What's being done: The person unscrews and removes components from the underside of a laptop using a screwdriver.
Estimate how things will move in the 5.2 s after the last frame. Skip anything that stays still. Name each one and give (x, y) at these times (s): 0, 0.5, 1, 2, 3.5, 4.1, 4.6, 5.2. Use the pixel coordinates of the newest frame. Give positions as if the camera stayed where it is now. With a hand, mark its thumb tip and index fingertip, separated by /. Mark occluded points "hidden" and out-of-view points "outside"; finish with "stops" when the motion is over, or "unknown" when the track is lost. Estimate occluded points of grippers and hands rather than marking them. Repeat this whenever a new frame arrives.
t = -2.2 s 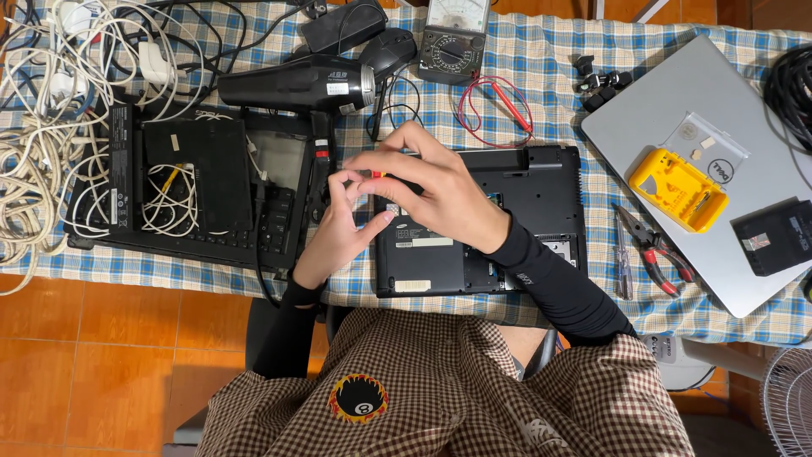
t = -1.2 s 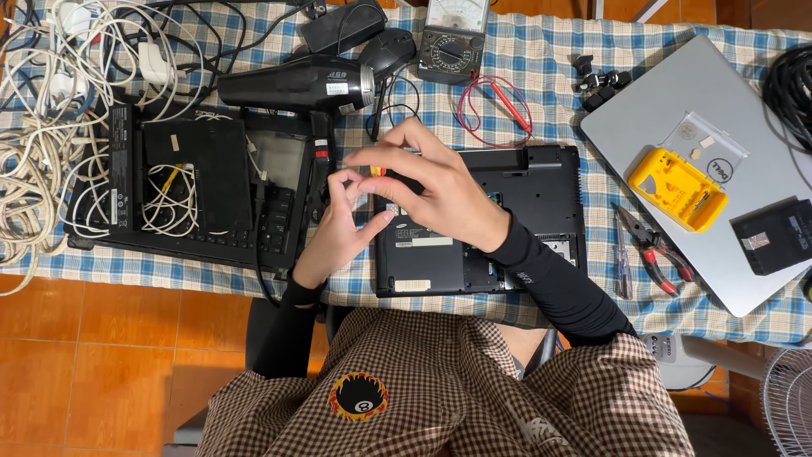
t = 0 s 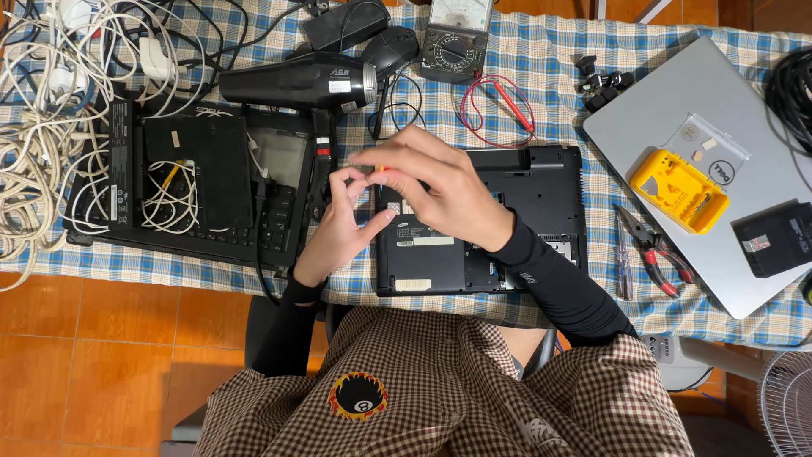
yellow and red screwdriver: (381, 169) (386, 165) (374, 160) hidden outside outside outside outside
left hand: (393, 212)/(365, 179) (391, 212)/(362, 178) (382, 215)/(349, 177) (396, 239)/(370, 211) (420, 253)/(391, 224) (409, 252)/(374, 225) (514, 314)/(507, 288) outside
right hand: (378, 181)/(360, 155) (377, 179)/(364, 149) (378, 157)/(369, 135) unknown

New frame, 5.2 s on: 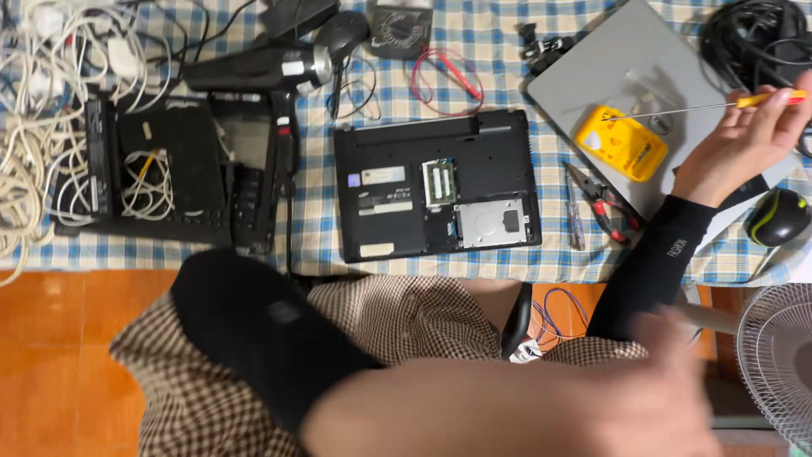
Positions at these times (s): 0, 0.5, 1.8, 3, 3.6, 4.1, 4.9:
yellow and red screwdriver: (733, 104) (748, 113) (735, 110) (738, 103) (736, 100) (733, 100) (742, 102)
left hand: (649, 433)/(650, 404) (370, 211)/(354, 179) (388, 209)/(347, 171) (384, 207)/(341, 174) (383, 207)/(340, 173) (384, 208)/(341, 174) (393, 222)/(345, 180)
right hand: (792, 97)/(807, 77) (794, 110)/outside (782, 107)/(796, 87) (777, 107)/(767, 104) (777, 102)/(761, 106) (774, 104)/(762, 106) (779, 114)/(766, 106)

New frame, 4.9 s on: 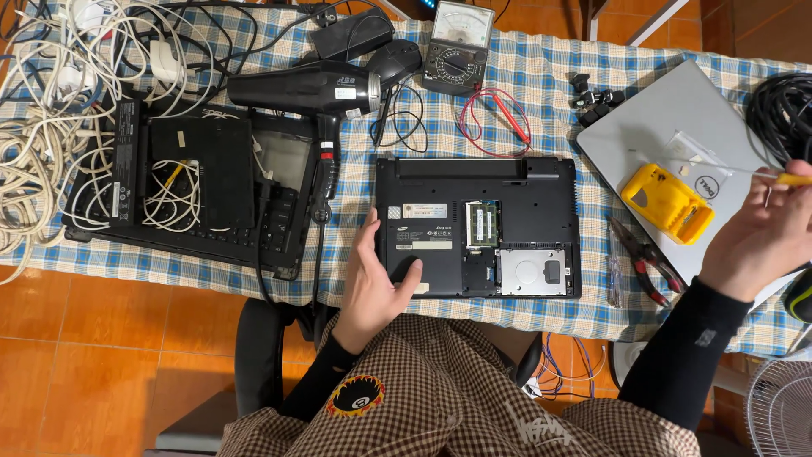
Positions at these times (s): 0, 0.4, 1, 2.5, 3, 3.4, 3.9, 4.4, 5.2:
yellow and red screwdriver: (771, 176) (665, 220) (538, 233) hidden hidden (414, 301) stops
left hand: (419, 265)/(374, 220) (423, 303)/(384, 224) (423, 305)/(386, 223) (425, 287)/(394, 211) (423, 295)/(388, 214) (426, 301)/(387, 218) (429, 303)/(394, 224) stops
right hand: (808, 193)/(795, 184) (708, 224)/(722, 220) (552, 237)/(574, 218) (385, 336)/(381, 326) (401, 329)/(393, 319) (411, 306)/(395, 318) (404, 323)/(398, 313) (401, 333)/(396, 322) (405, 324)/(399, 306)

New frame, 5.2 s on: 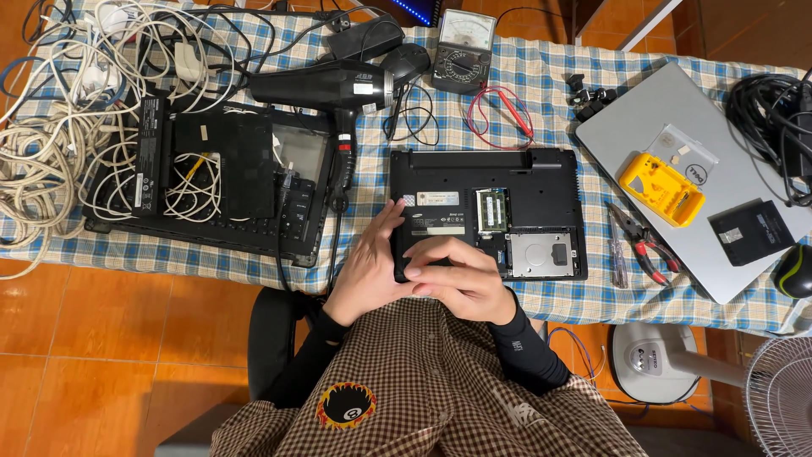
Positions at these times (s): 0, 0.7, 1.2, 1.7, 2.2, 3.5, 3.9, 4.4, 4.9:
right hand: (413, 295)/(409, 275) (415, 288)/(411, 265) (413, 289)/(410, 269) (420, 277)/(412, 260) (414, 283)/(410, 267) (414, 286)/(410, 261) (418, 275)/(413, 256) (423, 271)/(415, 251) (417, 284)/(413, 262)

